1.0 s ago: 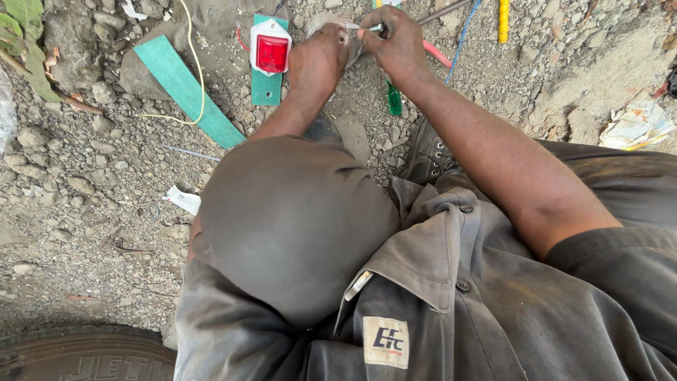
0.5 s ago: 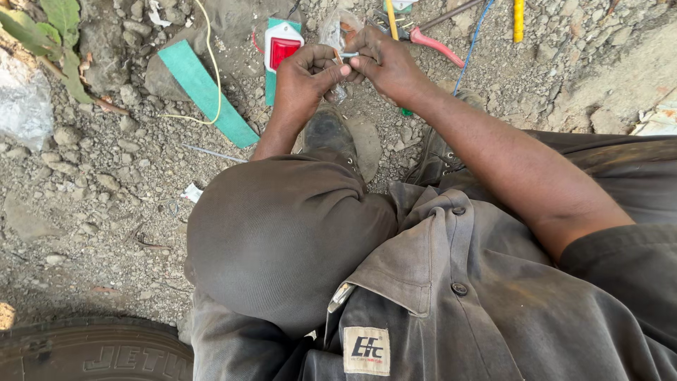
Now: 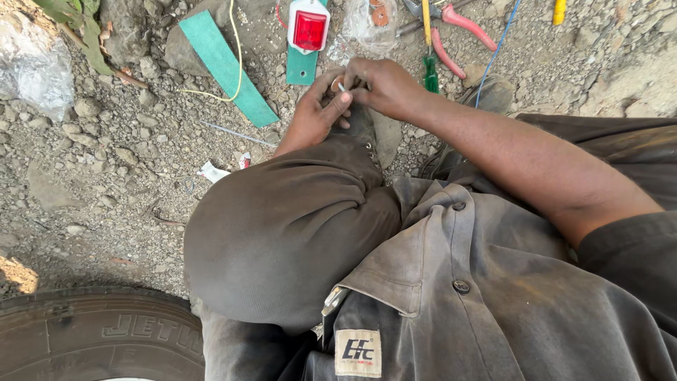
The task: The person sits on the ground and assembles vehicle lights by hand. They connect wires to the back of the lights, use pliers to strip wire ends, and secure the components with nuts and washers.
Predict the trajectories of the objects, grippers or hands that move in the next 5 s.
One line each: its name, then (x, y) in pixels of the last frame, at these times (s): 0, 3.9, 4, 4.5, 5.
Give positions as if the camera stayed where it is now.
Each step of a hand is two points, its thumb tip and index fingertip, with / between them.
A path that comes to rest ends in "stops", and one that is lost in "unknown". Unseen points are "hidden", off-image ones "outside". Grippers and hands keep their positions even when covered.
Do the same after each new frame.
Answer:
red light on green strap: (308, 32) (301, 97) (303, 98) (302, 103) (283, 91)
copper washer: (337, 85) (287, 62) (288, 62) (286, 72) (260, 59)
left hand: (349, 95)/(344, 73) (279, 59)/(282, 58) (280, 60)/(284, 59) (276, 67)/(280, 60) (252, 52)/(259, 41)
right hand: (347, 97)/(352, 82) (383, 9)/(388, 10) (385, 13)/(389, 15) (377, 18)/(382, 12) (382, 13)/(385, 7)

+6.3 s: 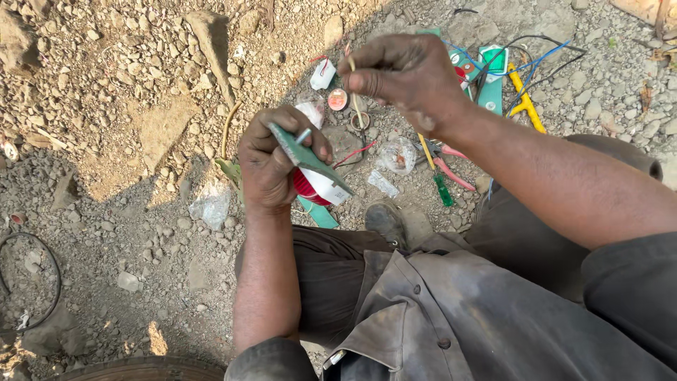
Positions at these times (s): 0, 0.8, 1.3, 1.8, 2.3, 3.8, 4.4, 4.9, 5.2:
red light on green strap: (315, 175) (338, 155) (337, 146) (346, 147) (337, 154) (365, 156) (368, 150) (369, 146) (355, 157)
steel bolt: (303, 137) (324, 117) (332, 109) (351, 113) (342, 116) (394, 101) hidden hidden hidden
copper washer: hidden hidden (322, 123) (344, 129) (333, 132) (379, 121) (384, 113) (395, 91) (384, 103)
silver washer: hidden hidden (381, 82) (350, 104) (341, 121) hidden hidden hidden hidden
left hand: (284, 151)/(296, 127) (311, 136)/(312, 112) (323, 125)/(321, 109) (346, 137)/(342, 118) (335, 139)/(335, 118) (375, 130)/(372, 99) (381, 121)/(379, 91) (403, 101)/(400, 64) (389, 117)/(387, 76)
right hand: (352, 85)/(349, 72) (351, 138)/(339, 123) (377, 78)/(369, 68) (363, 107)/(355, 96) (364, 109)/(361, 103) (401, 103)/(398, 95) (415, 71)/(413, 102) (436, 41)/(435, 65) (425, 52)/(428, 77)

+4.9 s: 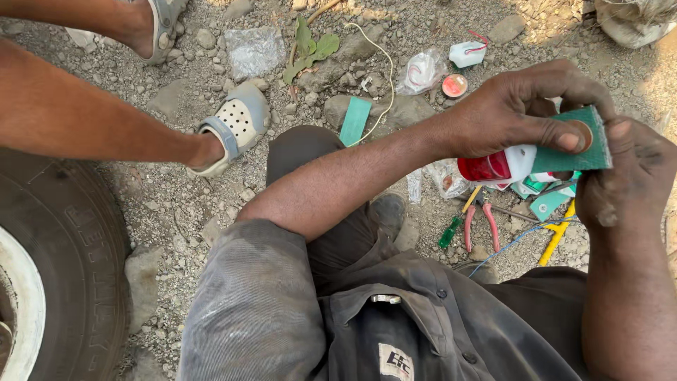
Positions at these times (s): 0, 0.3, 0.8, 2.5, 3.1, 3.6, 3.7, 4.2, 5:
red light on green strap: (524, 157) (516, 155) (515, 160) (524, 159) (484, 155) (491, 173) stops
copper washer: (577, 135) (571, 138) (564, 146) hidden hidden hidden hidden hidden hidden
translucent cable tie: hidden hidden hidden hidden (328, 173) (328, 173) (328, 173) (328, 173) (316, 150)
left hand: (577, 150)/(605, 120) (567, 153)/(600, 121) (565, 162)/(596, 129) (531, 118)/(519, 110) (500, 119)/(494, 108) (419, 121)/(413, 106) (394, 123)/(387, 109) (310, 170)/(301, 173) (317, 123)/(309, 123)
right hand: (626, 130)/(587, 142) (628, 132)/(584, 147) (642, 155)/(581, 162) unknown

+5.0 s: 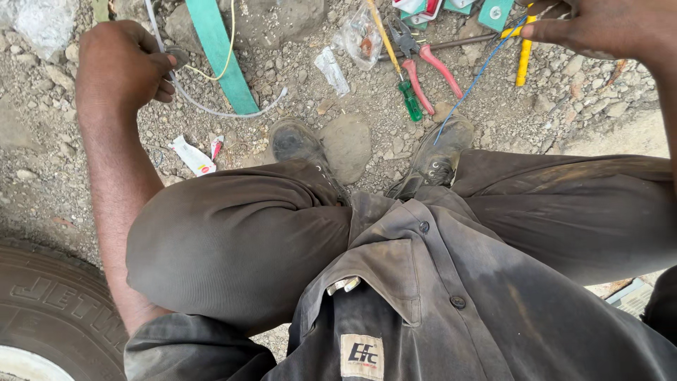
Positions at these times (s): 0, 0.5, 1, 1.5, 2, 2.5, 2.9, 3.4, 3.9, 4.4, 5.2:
long green strap: (220, 51) (220, 51) (220, 51) (220, 51) (220, 51) (220, 51) (211, 41) (253, 32) (314, 36) (318, 32) (313, 40)
long cream wire: (232, 37) (232, 37) (232, 37) (232, 37) (232, 37) (232, 37) (236, 30) (213, 21) (201, 10) outside outside
translucent cable tie: (182, 93) (279, 68) outside outside outside stops
clear bag of washers: (362, 39) (362, 39) (362, 39) (362, 39) (355, 37) (379, 53) (395, 44) (377, 49) (377, 38) stops
left hand: (170, 56)/(162, 62) (283, 54)/(277, 42) (249, 2)/outside (253, 29)/(232, 13) (320, 55)/(323, 33) (212, 54)/(192, 34) (255, 71)/(200, 43) (270, 56)/(267, 29) (204, 59)/(198, 51) (135, 50)/(82, 68) (515, 277)/(419, 166)
right hand: (524, 34)/(538, 9) (439, 65)/(440, 28) (435, 27)/(437, 19) (481, 14)/outside (376, 41)/(386, 39) (415, 32)/(416, 27) (431, 20)/(432, 15) (343, 59)/(351, 52) (344, 82)/(350, 55) (328, 83)/(324, 71) (360, 74)/(359, 60)

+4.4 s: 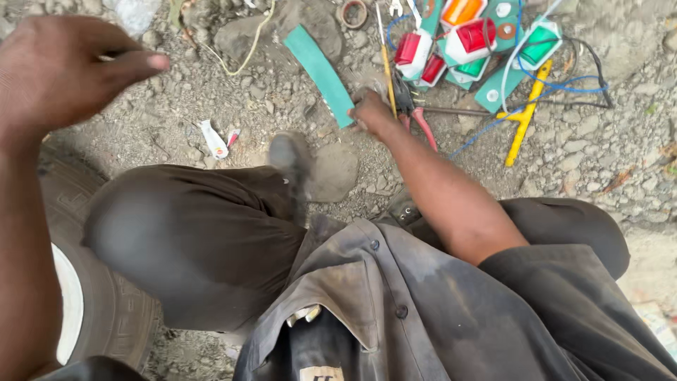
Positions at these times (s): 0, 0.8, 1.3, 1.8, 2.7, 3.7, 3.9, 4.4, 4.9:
long green strap: (320, 76) (314, 72) (312, 72) (339, 101) (315, 76) stops
orange light in plastic bag: hidden outside outside outside outside (268, 107) (258, 103) (220, 89) (220, 89)
green light with white base: hidden hidden hidden hidden hidden outside (314, 20) (313, 117) (307, 133)
left hand: (166, 69)/(133, 71) (220, 293)/(253, 217) unknown
right hand: (342, 109)/(344, 98) (376, 108)/(380, 96) (384, 120)/(397, 103) (392, 158)/(420, 144) (352, 125)/(359, 117) outside (320, 9)/(325, 5) (317, 135)/(322, 114) (327, 144)/(332, 137)

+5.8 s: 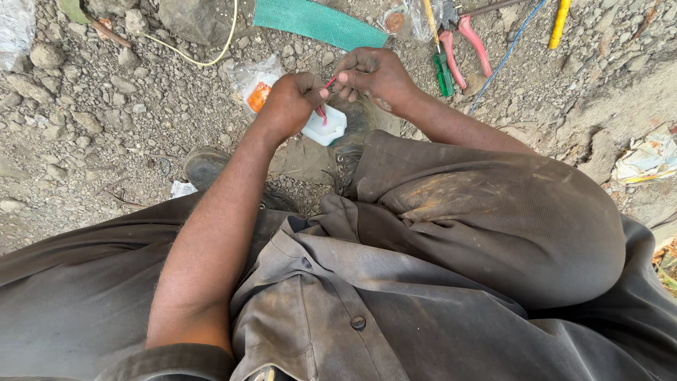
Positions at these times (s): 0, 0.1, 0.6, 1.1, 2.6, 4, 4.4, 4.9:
long green strap: (320, 21) (320, 21) (320, 21) (320, 21) outside outside outside (288, 6)
green light with white base: (325, 125) (328, 123) (326, 125) (311, 125) (306, 73) (308, 13) outside (319, 24)
left hand: (328, 94)/(323, 102) (327, 95)/(326, 103) (328, 89)/(329, 94) (317, 94)/(309, 97) (306, 68)/(306, 65) (289, 42)/(285, 34) (303, 34)/(296, 17) (330, 59)/(295, 4)
right hand: (342, 76)/(339, 73) (346, 68)/(343, 66) (347, 66)/(339, 64) (365, 60)/(361, 15) (325, 13)/outside (311, 35)/outside (309, 34)/outside (335, 6)/(308, 15)

